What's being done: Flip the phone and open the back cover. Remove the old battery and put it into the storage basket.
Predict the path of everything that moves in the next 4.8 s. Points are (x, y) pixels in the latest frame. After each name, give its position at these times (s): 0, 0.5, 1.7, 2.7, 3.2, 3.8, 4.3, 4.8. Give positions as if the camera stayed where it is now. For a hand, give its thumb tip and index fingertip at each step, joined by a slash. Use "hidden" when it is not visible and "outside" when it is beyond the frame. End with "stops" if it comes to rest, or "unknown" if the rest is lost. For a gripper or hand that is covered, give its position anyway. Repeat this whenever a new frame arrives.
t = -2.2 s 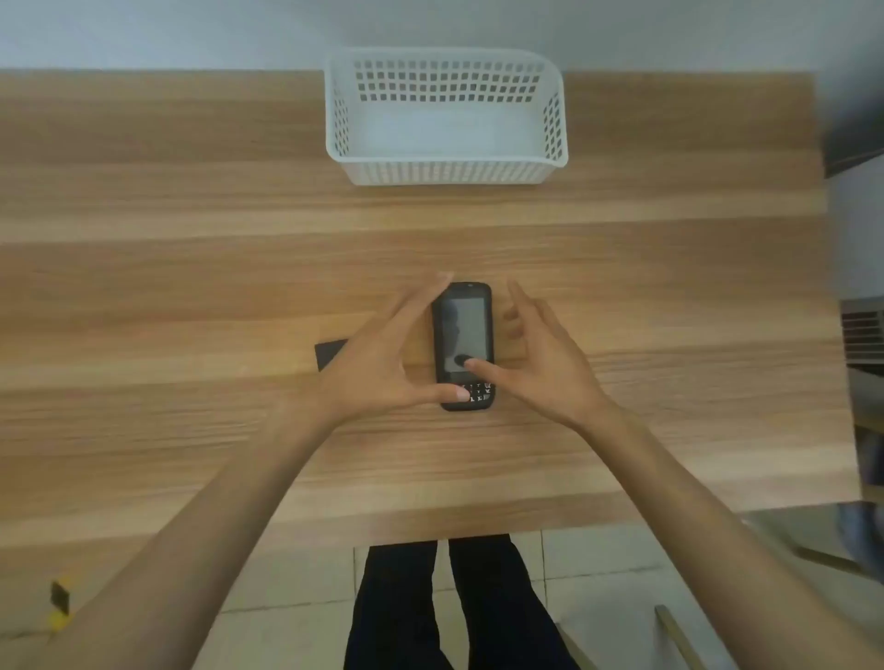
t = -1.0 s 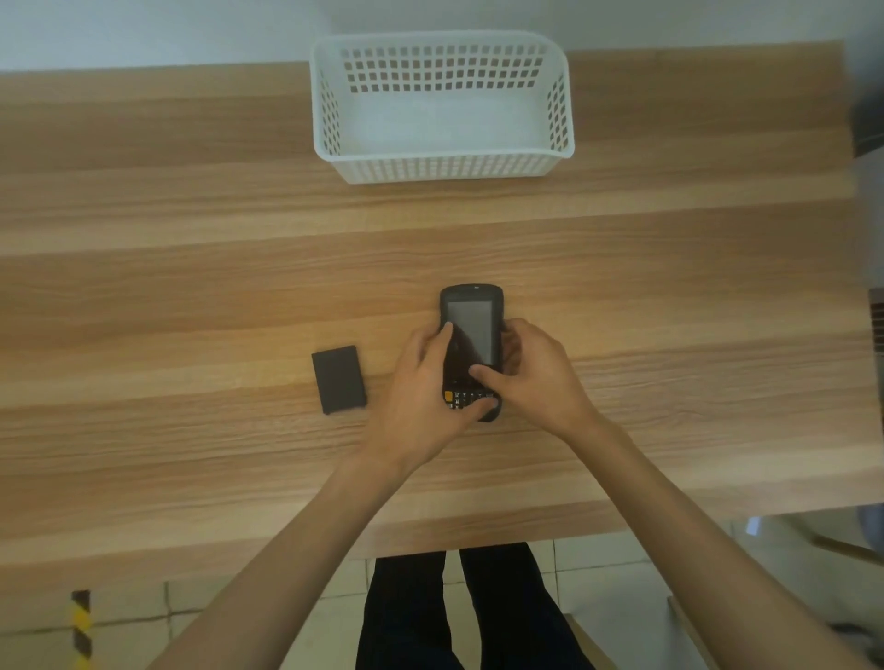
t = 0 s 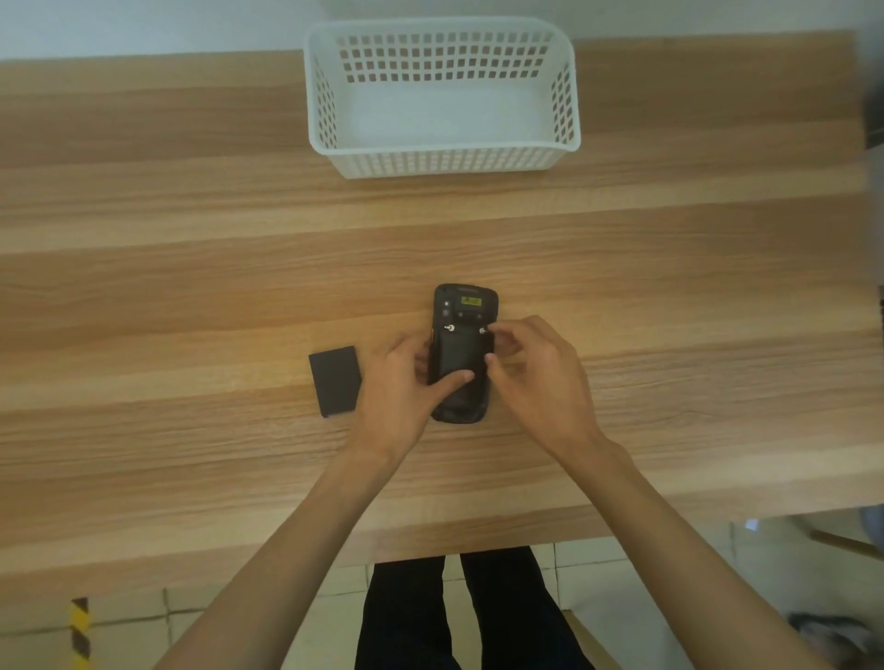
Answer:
black phone back cover: (460, 369) (470, 377) (470, 377) (470, 377) (470, 377) (611, 353) (605, 362) (604, 362)
left hand: (469, 369)/(445, 333) (442, 340)/(434, 301) (436, 334)/(441, 316) (431, 333)/(445, 312) (398, 347)/(440, 308) (407, 347)/(445, 309) (456, 377)/(444, 304) (468, 411)/(455, 304)
right hand: (490, 354)/(489, 326) (495, 339)/(494, 292) (493, 327)/(494, 293) (487, 340)/(484, 313) (454, 385)/(470, 342) (620, 381)/(620, 373) (612, 407)/(596, 390) (485, 392)/(483, 348)

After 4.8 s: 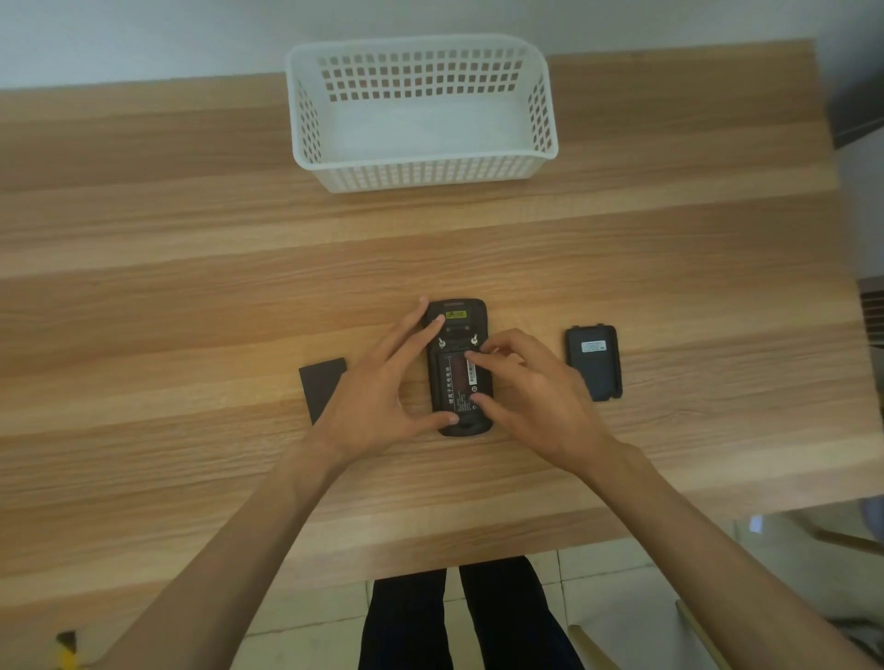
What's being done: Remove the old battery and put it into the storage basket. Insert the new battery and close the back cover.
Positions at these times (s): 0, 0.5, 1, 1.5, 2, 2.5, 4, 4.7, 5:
black rectangular battery: (461, 383) (461, 382) (462, 382) (465, 371) (468, 178) (449, 97) (442, 131) stops
black rectangular battery: (325, 388) (325, 388) (325, 388) (325, 388) (325, 388) (325, 388) (326, 393) (433, 399) (457, 397)
left hand: (460, 417)/(443, 310) (461, 428)/(440, 310) (462, 426)/(441, 311) (451, 387)/(442, 311) (445, 384)/(439, 315) (445, 382)/(436, 313) (343, 426)/(321, 360) (443, 423)/(431, 354) (456, 399)/(469, 403)
right hand: (476, 398)/(472, 353) (479, 418)/(471, 354) (478, 412)/(477, 361) (484, 389)/(474, 354) (486, 177)/(486, 161) (470, 91)/(477, 93) (532, 332)/(517, 327) (471, 406)/(448, 352) (474, 410)/(465, 386)

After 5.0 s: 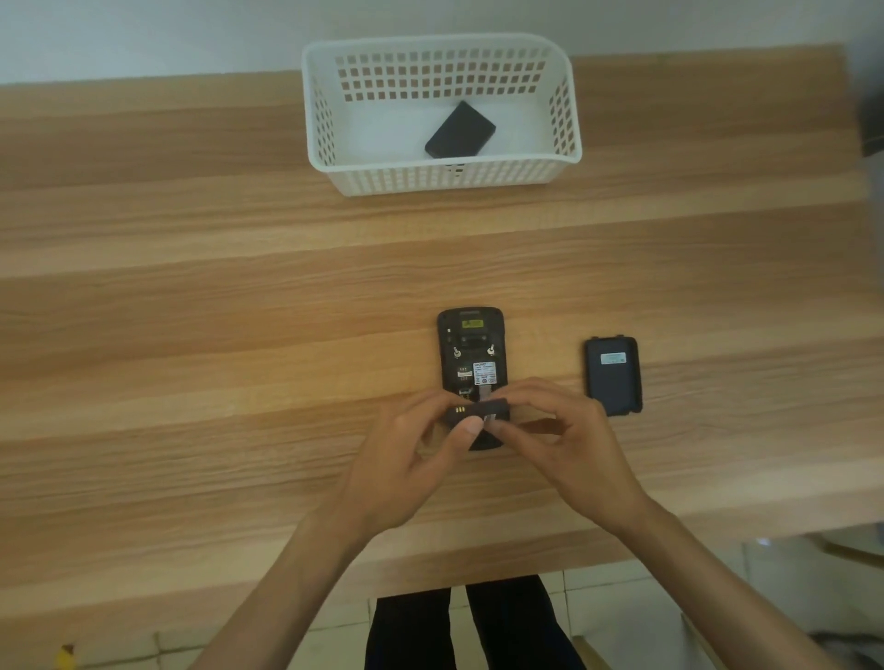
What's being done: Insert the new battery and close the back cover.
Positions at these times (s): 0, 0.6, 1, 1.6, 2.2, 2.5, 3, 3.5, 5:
black phone back cover: (613, 374) (613, 374) (613, 374) (613, 374) (613, 374) (613, 374) (613, 374) (615, 372) (485, 362)
black rectangular battery: (477, 413) (482, 408) (478, 399) (477, 391) (476, 390) (479, 389) (486, 399) stops
left hand: (475, 414)/(488, 419) (483, 454)/(464, 385) (479, 441)/(460, 391) (475, 431)/(461, 391) (475, 424)/(459, 398) (472, 414)/(452, 396) (473, 412)/(451, 391) (473, 415)/(454, 395) (471, 370)/(468, 307)
right hand: (492, 425)/(483, 400) (496, 414)/(507, 381) (486, 441)/(492, 387) (491, 433)/(494, 387) (490, 427)/(488, 393) (494, 424)/(489, 391) (608, 365)/(640, 329) (590, 390)/(629, 343) (505, 358)/(505, 317)

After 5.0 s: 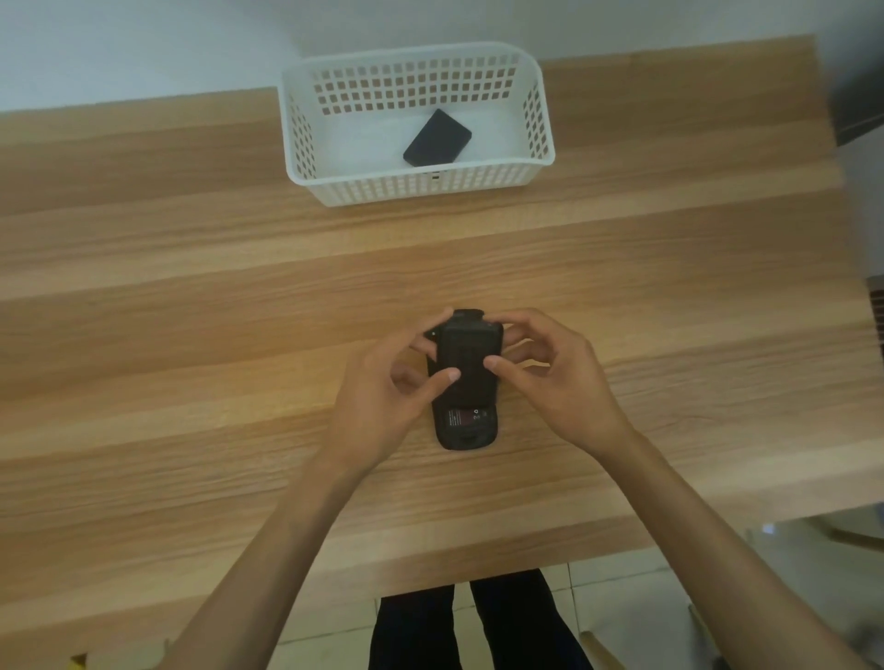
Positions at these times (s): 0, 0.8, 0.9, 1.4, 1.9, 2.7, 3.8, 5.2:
black phone back cover: (468, 363) (467, 400) (465, 398) stops
left hand: (455, 371)/(449, 310) (457, 415)/(447, 356) (457, 413)/(448, 355) (453, 409)/(440, 351) (445, 403)/(438, 357) (444, 360)/(435, 364) (445, 365)/(434, 351) (447, 364)/(434, 357)
right hand: (488, 358)/(486, 319) (483, 395)/(480, 359) (483, 395)/(480, 356) (485, 394)/(480, 343) (477, 393)/(474, 353) (473, 375)/(473, 376) (473, 376)/(478, 347) (467, 375)/(479, 351)

